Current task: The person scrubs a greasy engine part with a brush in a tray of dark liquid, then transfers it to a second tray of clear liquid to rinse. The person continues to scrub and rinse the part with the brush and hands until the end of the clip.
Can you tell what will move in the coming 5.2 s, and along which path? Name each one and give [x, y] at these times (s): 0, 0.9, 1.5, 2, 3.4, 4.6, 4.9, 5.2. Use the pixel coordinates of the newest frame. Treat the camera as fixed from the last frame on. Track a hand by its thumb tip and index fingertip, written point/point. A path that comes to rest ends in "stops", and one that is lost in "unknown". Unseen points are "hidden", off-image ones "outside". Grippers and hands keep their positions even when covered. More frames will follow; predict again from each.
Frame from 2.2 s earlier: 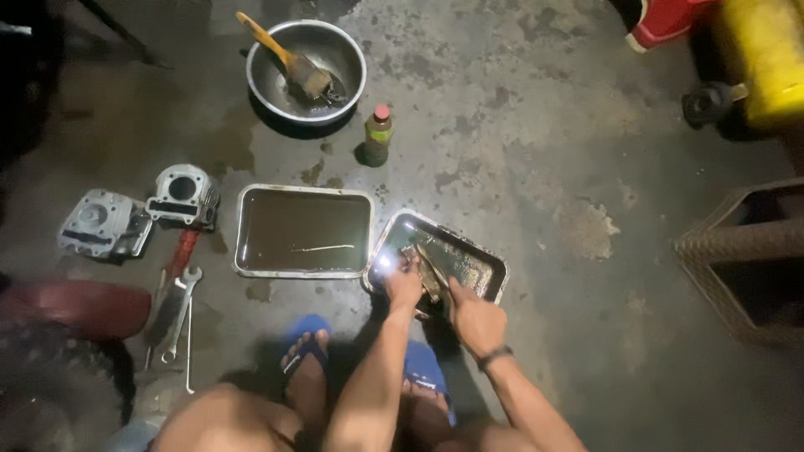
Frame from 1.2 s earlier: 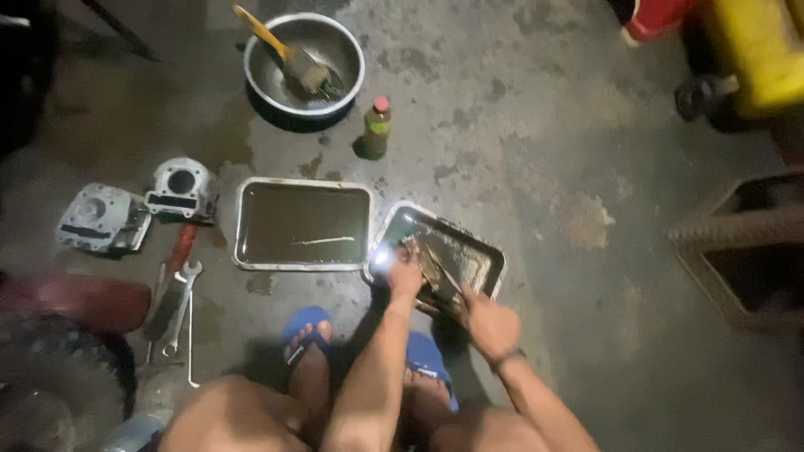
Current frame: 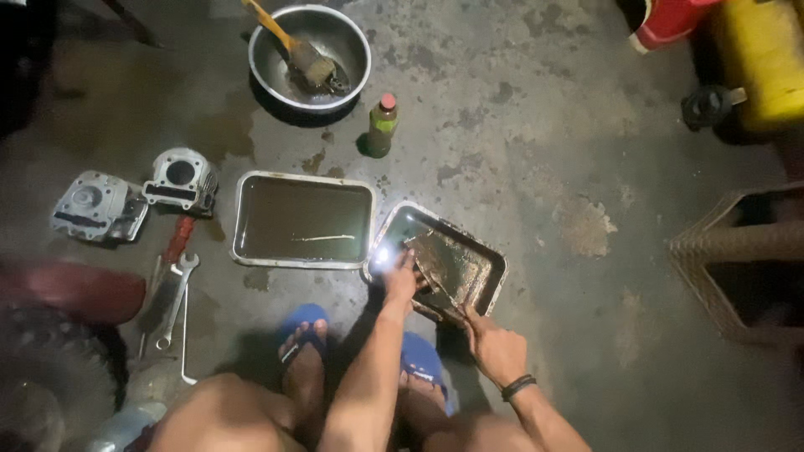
greasy metal engine cover: [425, 264] [427, 267] [422, 264] [412, 251] [346, 232] [307, 230] stops
small thin scrubbing brush: [450, 298] [444, 267] [451, 285] [459, 301] hidden [364, 223] [364, 233] [371, 221]
rectangular metal tray with pale rim: [304, 221] [304, 221] [304, 221] [304, 221] [304, 221] [304, 221] [304, 221] [280, 214]
left hand: [413, 253]/[410, 248] [415, 252]/[405, 254] [410, 252]/[406, 248] [409, 246]/[408, 249] [336, 233]/[341, 234] [329, 254]/[332, 251] [319, 243]/[320, 243] [269, 244]/[272, 240]
right hand: [468, 327]/[467, 304] [458, 293]/[457, 281] [467, 312]/[465, 293] [468, 318]/[468, 299] [386, 272]/[379, 263] [378, 243]/[384, 234] [378, 245]/[383, 242] [382, 232]/[386, 227]

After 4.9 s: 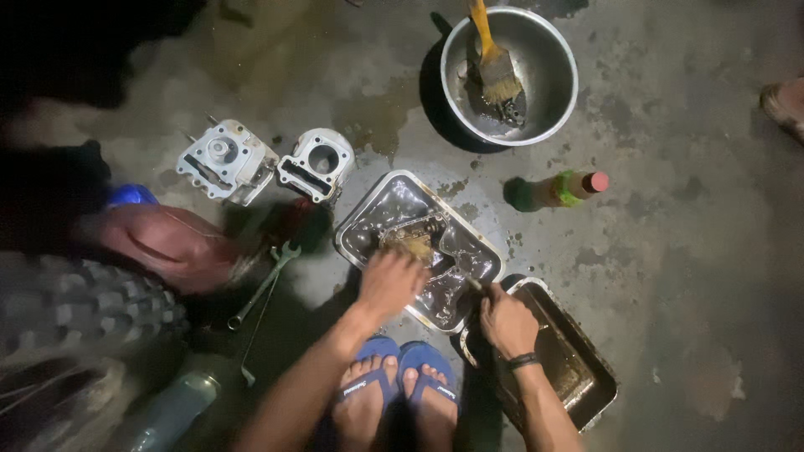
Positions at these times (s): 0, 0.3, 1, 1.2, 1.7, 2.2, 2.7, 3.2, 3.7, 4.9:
greasy metal engine cover: [412, 245] [412, 252] [429, 249] [431, 249] [428, 249] [426, 248] [418, 227] [409, 224] stops
small thin scrubbing brush: [472, 280] [488, 272] [483, 234] [481, 257] [463, 243] [464, 238] [469, 239] [438, 235] [430, 258] [417, 254]
left hand: [425, 273]/[421, 269] [368, 247]/[371, 241] [392, 265]/[387, 255] [390, 268]/[381, 268] [385, 262]/[379, 270] [385, 227]/[377, 238] [407, 246]/[390, 224] [395, 250]/[383, 216] [392, 254]/[385, 216] [402, 260]/[388, 209]
right hand: [485, 303]/[489, 297] [498, 293]/[500, 285] [492, 257]/[490, 259] [485, 275]/[491, 275] [460, 273]/[469, 253] [461, 272]/[471, 249] [478, 272]/[485, 249] [450, 259]/[453, 254] [433, 272]/[437, 276] [426, 272]/[434, 274]

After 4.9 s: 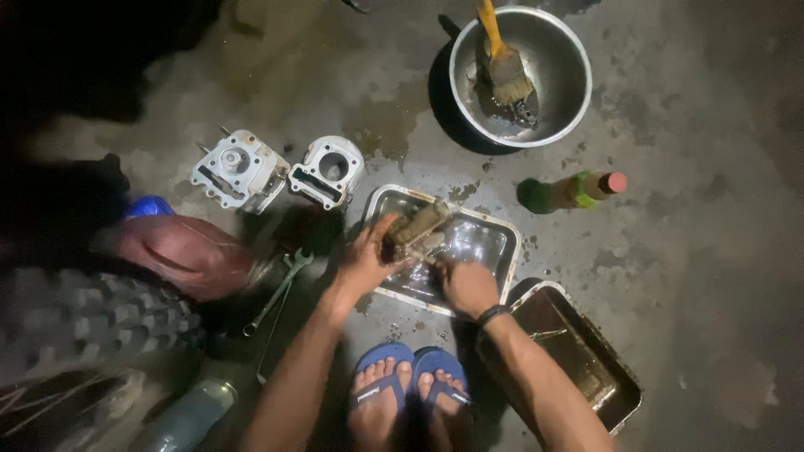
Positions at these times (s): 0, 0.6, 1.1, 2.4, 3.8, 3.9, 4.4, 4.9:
greasy metal engine cover: [420, 229] [417, 226] [421, 233] [417, 238] [404, 225] stops
small thin scrubbing brush: [430, 260] [451, 266] [483, 253] [446, 258] [462, 237] [488, 242] [488, 241] [496, 244]
left hand: [414, 267]/[399, 215] [415, 251]/[394, 213] [407, 249]/[396, 224] [390, 252]/[391, 229] [403, 225]/[378, 216] [403, 225]/[379, 217] [396, 244]/[378, 233] [403, 252]/[379, 233]
right hand: [438, 278]/[447, 280] [463, 285]/[466, 285] [504, 275]/[509, 265] [457, 269]/[461, 279] [452, 250]/[439, 248] [473, 264]/[457, 264] [472, 270]/[465, 257] [484, 263]/[480, 246]

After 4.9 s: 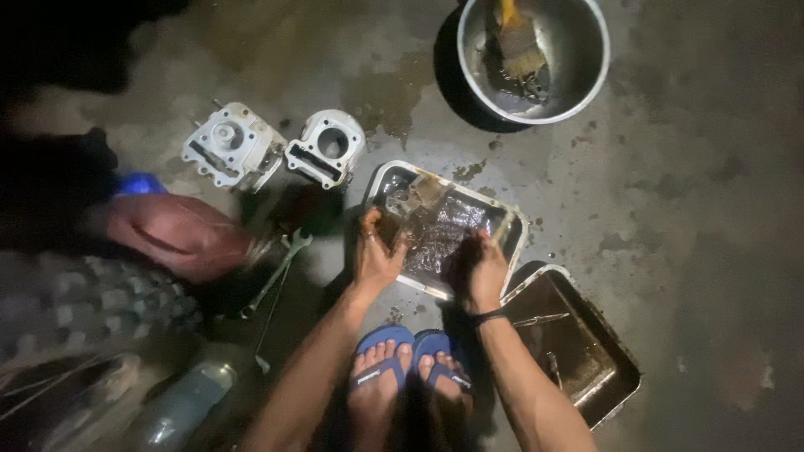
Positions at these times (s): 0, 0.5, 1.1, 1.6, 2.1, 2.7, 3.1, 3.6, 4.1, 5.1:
greasy metal engine cover: [411, 206] [400, 205] [406, 206] [405, 206] [404, 203] [407, 208] [409, 226] [410, 226] [411, 229] [411, 222]
small thin scrubbing brush: [501, 230] [491, 223] [450, 240] [424, 243] [420, 244] [433, 239] [433, 211] [424, 231] [416, 218] [416, 243]
left hand: [406, 236]/[381, 216] [387, 221]/[361, 213] [399, 243]/[380, 218] [403, 238]/[385, 217] [403, 237]/[383, 216] [410, 226]/[395, 197] [395, 198]/[386, 195] [401, 213]/[393, 207] [404, 208]/[397, 201] [401, 218]/[398, 203]
right hand: [489, 248]/[485, 231] [485, 239]/[473, 230] [459, 258]/[458, 259] [438, 264]/[436, 268] [435, 257]/[433, 259] [435, 254]/[442, 254] [458, 231]/[458, 226] [449, 240]/[451, 236] [443, 231]/[445, 225] [450, 243]/[455, 241]

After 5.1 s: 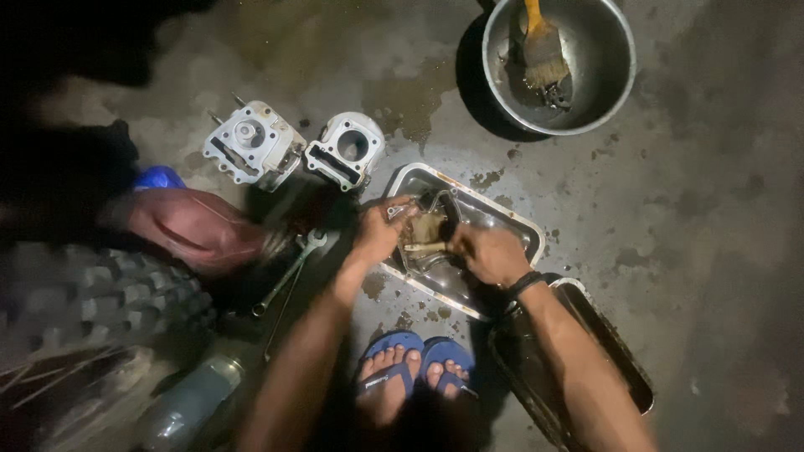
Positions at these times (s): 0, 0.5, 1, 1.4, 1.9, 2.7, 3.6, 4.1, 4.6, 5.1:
greasy metal engine cover: [426, 226] [419, 217] [409, 217] [414, 215] [415, 224] [427, 222] [447, 205] [452, 196] [434, 230] [433, 229]
small thin scrubbing brush: [428, 247] [476, 253] [444, 243] [444, 257] [424, 267] [446, 256] [513, 256] [509, 255] [482, 254] [485, 263]
left hand: [416, 221]/[413, 206] [415, 216]/[403, 196] [403, 226]/[392, 199] [409, 234]/[393, 205] [409, 240]/[395, 212] [425, 253]/[411, 209] [476, 218]/[456, 183] [460, 220]/[445, 182] [436, 257]/[416, 217] [437, 252]/[417, 217]
right hand: [464, 249]/[468, 247] [504, 267]/[506, 263] [470, 263]/[468, 260] [455, 278]/[460, 289] [443, 307]/[442, 313] [464, 273]/[473, 286] [505, 289]/[510, 268] [505, 292]/[510, 272] [487, 290]/[494, 273] [490, 289]/[482, 272]

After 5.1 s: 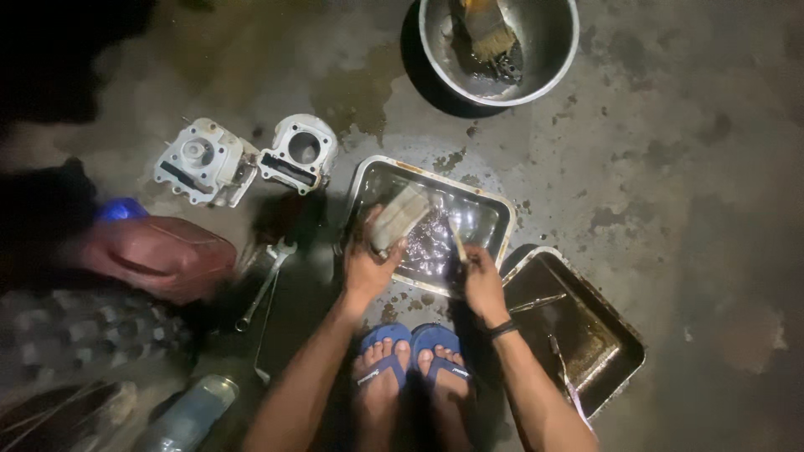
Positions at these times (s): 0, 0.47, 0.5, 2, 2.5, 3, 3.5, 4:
greasy metal engine cover: [398, 218] [394, 218] [399, 217] [415, 214] [409, 214] [411, 217] [417, 210] [411, 187]
small thin scrubbing brush: [459, 244] [448, 244] [456, 243] [448, 218] [422, 247] [431, 240] [434, 246] [456, 238]
left hand: [406, 240]/[381, 208] [409, 242]/[374, 217] [413, 244]/[377, 217] [411, 251]/[394, 200] [406, 248]/[388, 201] [406, 250]/[390, 200] [431, 219]/[431, 171] [399, 211]/[386, 189]
right hand: [467, 269]/[457, 254] [457, 267]/[450, 254] [461, 267]/[455, 255] [452, 242]/[451, 237] [439, 259]/[439, 255] [440, 247]/[439, 242] [442, 256]/[442, 252] [470, 258]/[465, 255]

